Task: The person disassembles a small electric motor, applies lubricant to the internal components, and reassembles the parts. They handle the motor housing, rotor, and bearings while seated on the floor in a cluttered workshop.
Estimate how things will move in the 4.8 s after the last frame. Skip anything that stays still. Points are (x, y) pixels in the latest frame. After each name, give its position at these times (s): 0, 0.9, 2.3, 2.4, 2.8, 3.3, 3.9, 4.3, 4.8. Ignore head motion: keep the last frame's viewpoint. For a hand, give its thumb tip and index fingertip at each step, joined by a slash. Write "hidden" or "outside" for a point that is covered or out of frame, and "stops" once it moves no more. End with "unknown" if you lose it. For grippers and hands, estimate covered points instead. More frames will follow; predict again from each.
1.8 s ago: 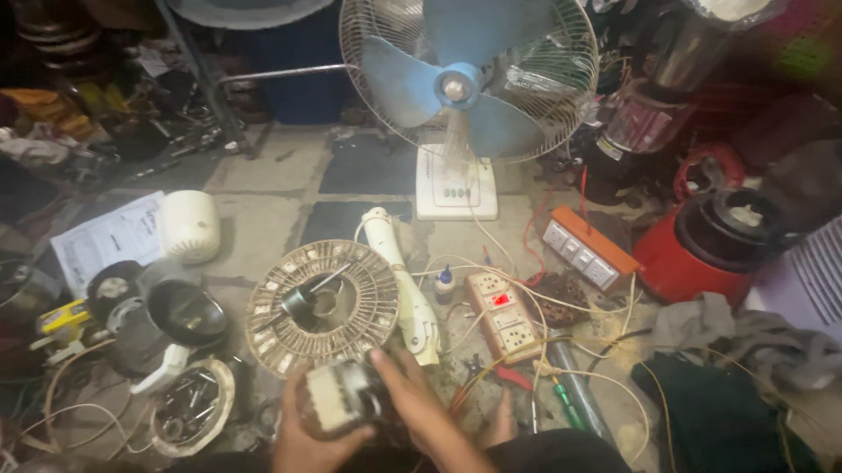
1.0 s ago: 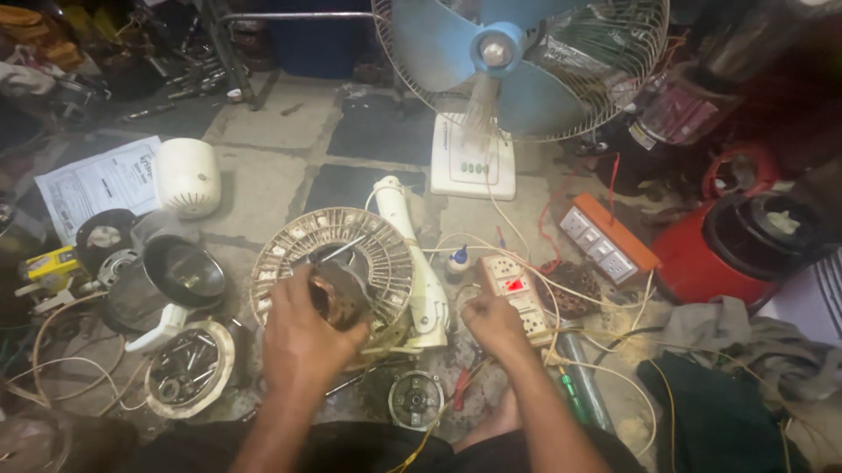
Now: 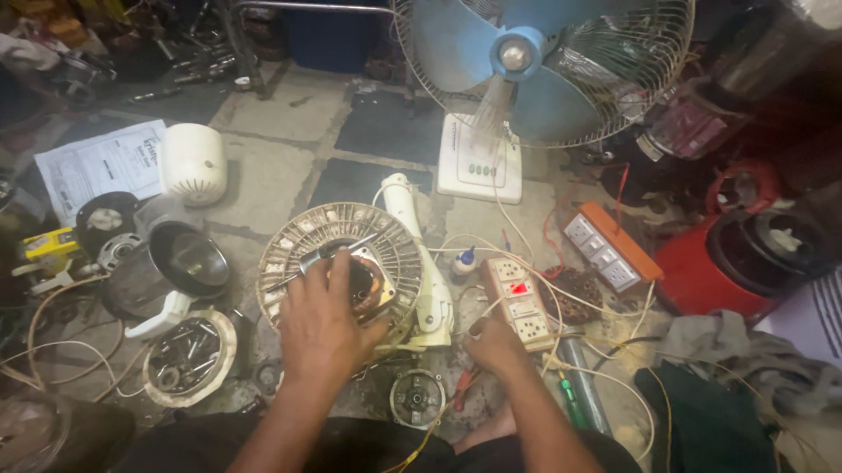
motor housing with copper stator windings: (363, 284) (358, 287) (323, 286) (315, 284) (320, 296) (327, 311) (330, 324) (332, 314) (326, 321)
left hand: (383, 323)/(343, 244) (388, 322)/(333, 258) (365, 301)/(289, 272) (357, 299)/(284, 279) (358, 306)/(289, 291) (354, 326)/(282, 308) (352, 360)/(273, 323) (352, 347)/(292, 302) (348, 350)/(279, 321)
right hand: (465, 340)/(474, 332) (445, 352)/(451, 344) (514, 341)/(516, 332) (491, 345)/(493, 331) (471, 352)/(469, 339) (485, 365)/(486, 352) (510, 350)/(519, 344) stops

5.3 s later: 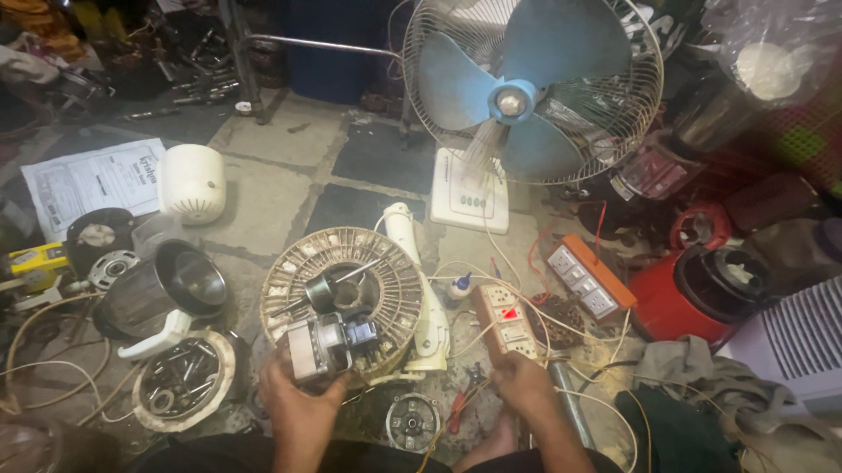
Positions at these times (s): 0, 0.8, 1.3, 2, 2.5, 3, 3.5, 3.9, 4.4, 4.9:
motor housing with copper stator windings: (326, 346) (394, 334) (381, 321) (387, 323) (384, 327) (386, 316) (386, 337) stops
metal rotor with long shaft: hidden hidden hidden hidden hidden hidden hidden hidden (630, 361) (434, 323)
left hand: (346, 376)/(281, 350) (400, 375)/(358, 296) (399, 359)/(354, 285) (399, 358)/(362, 290) (398, 362)/(358, 294) (401, 358)/(362, 288) (400, 371)/(360, 298) stops
right hand: (492, 373)/(500, 361) (406, 321)/(413, 304) (457, 318)/(469, 308) (446, 302)/(463, 293) (467, 267)/(471, 255) (441, 430)/(451, 418) (518, 430)/(528, 413) (466, 407)/(475, 385) (614, 374)/(623, 329) (445, 355)/(442, 295)

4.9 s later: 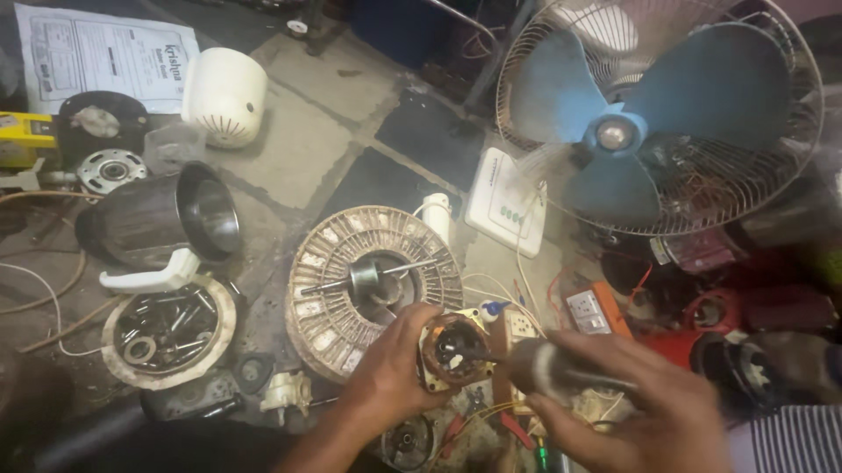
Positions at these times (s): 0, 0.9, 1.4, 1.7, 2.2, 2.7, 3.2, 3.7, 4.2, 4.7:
metal rotor with long shaft: (537, 367) (492, 347) (481, 351) (479, 351) (513, 345) (568, 430) hidden hidden hidden hidden
right hand: (545, 408)/(554, 338) (483, 372)/(492, 306) (474, 379)/(484, 318) (473, 378)/(481, 314) (510, 385)/(522, 317) (575, 440)/(590, 435) outside outside outside (590, 465)/(585, 452)

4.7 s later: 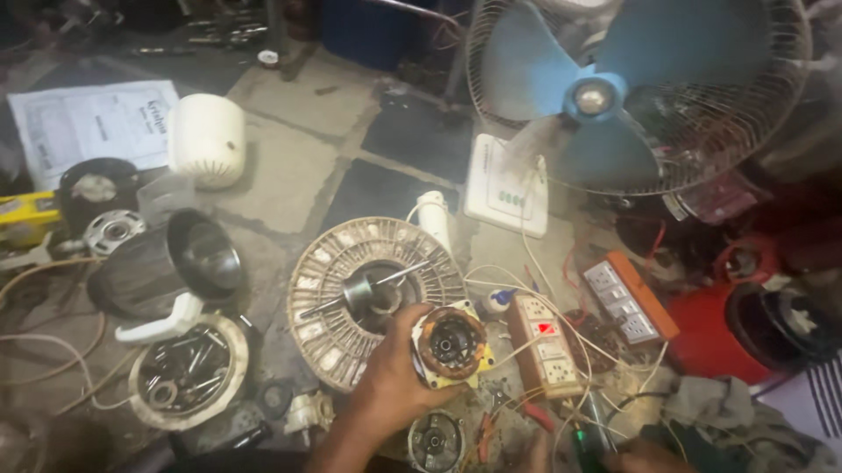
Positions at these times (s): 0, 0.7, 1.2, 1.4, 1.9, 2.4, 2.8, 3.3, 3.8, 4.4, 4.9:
motor housing with copper stator windings: (450, 344) (448, 347) (448, 348) (445, 348) (446, 351) (433, 352) (430, 354) (429, 356) (431, 355) (438, 356) (439, 358)
metal rotor with long shaft: hidden (571, 368) (489, 347) (493, 355) (487, 366) (448, 340) (438, 337) (436, 332) (444, 342) (458, 349) (453, 344)
right hand: (616, 443)/(611, 429) (579, 399)/(580, 333) (479, 377)/(477, 313) (483, 390)/(475, 325) (481, 399)/(469, 334) (446, 377)/(430, 316) (437, 372)/(423, 318) (428, 365)/(417, 313) (440, 373)/(426, 319) (458, 386)/(439, 325) (452, 377)/(439, 319)

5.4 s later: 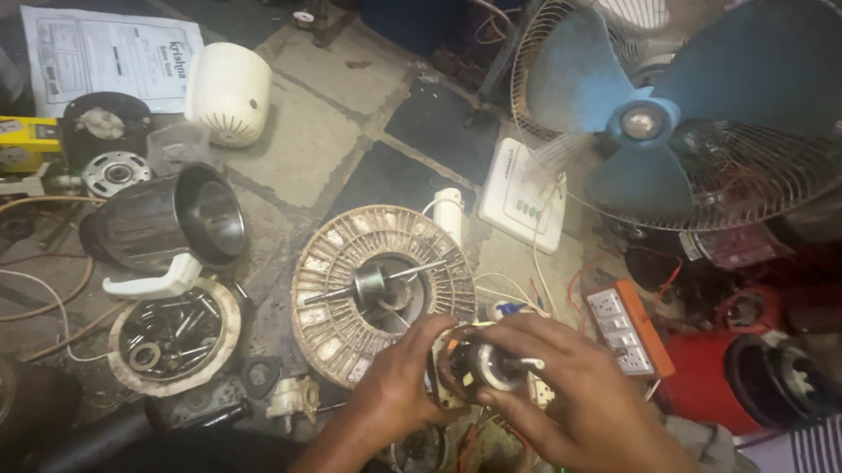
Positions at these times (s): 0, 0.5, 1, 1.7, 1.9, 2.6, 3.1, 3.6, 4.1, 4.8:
motor housing with copper stator windings: (455, 364) (450, 363) (465, 365) (450, 356) (444, 354) (398, 301) (426, 348) (463, 363) (472, 366) (472, 368)
metal rotor with long shaft: (492, 364) (481, 353) (703, 406) hidden hidden hidden hidden hidden hidden hidden
white oil bottle with blue nozzle: (507, 310) (507, 310) (507, 310) (507, 310) (507, 310) (507, 310) (507, 310) (552, 306) (664, 408) (582, 403)
left hand: (470, 415)/(457, 320) (469, 410)/(454, 318) (471, 414)/(447, 321) (466, 407)/(427, 312) (464, 396)/(428, 312) (433, 371)/(419, 294) (451, 396)/(430, 313) (474, 409)/(437, 313) (480, 412)/(444, 315) (482, 412)/(445, 320)
right hand: (487, 403)/(484, 337) (473, 387)/(469, 327) (660, 407)/(662, 373) outside outside outside (516, 361)/(536, 334) (543, 307)/(547, 297) (649, 423)/(658, 391) (550, 413)/(575, 387)

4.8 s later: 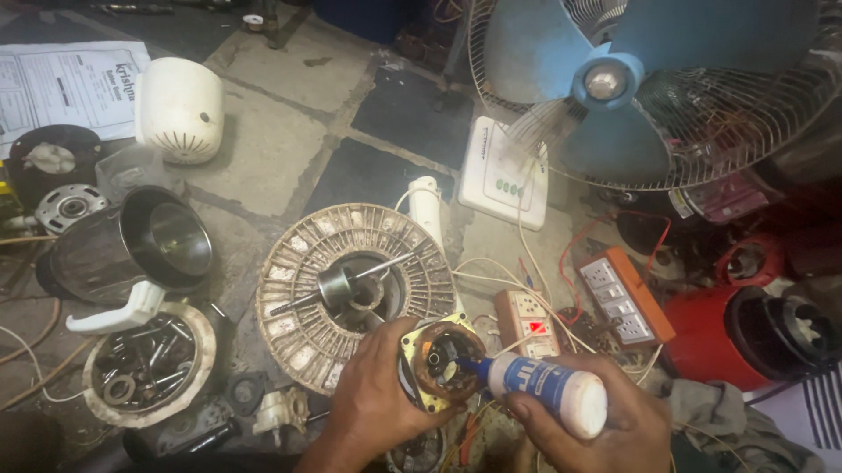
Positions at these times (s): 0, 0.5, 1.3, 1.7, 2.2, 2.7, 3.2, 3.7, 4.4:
white oil bottle with blue nozzle: (546, 389) (543, 389) (533, 385) (535, 381) (523, 372) (515, 369) (516, 364) (524, 303) (482, 295)
right hand: (520, 401)/(546, 370) (517, 402)/(542, 371) (504, 397)/(533, 363) (508, 394)/(533, 365) (496, 384)/(528, 356) (484, 380)/(514, 350) (505, 372)/(521, 349) (509, 311)/(523, 288) (488, 323)/(510, 295)

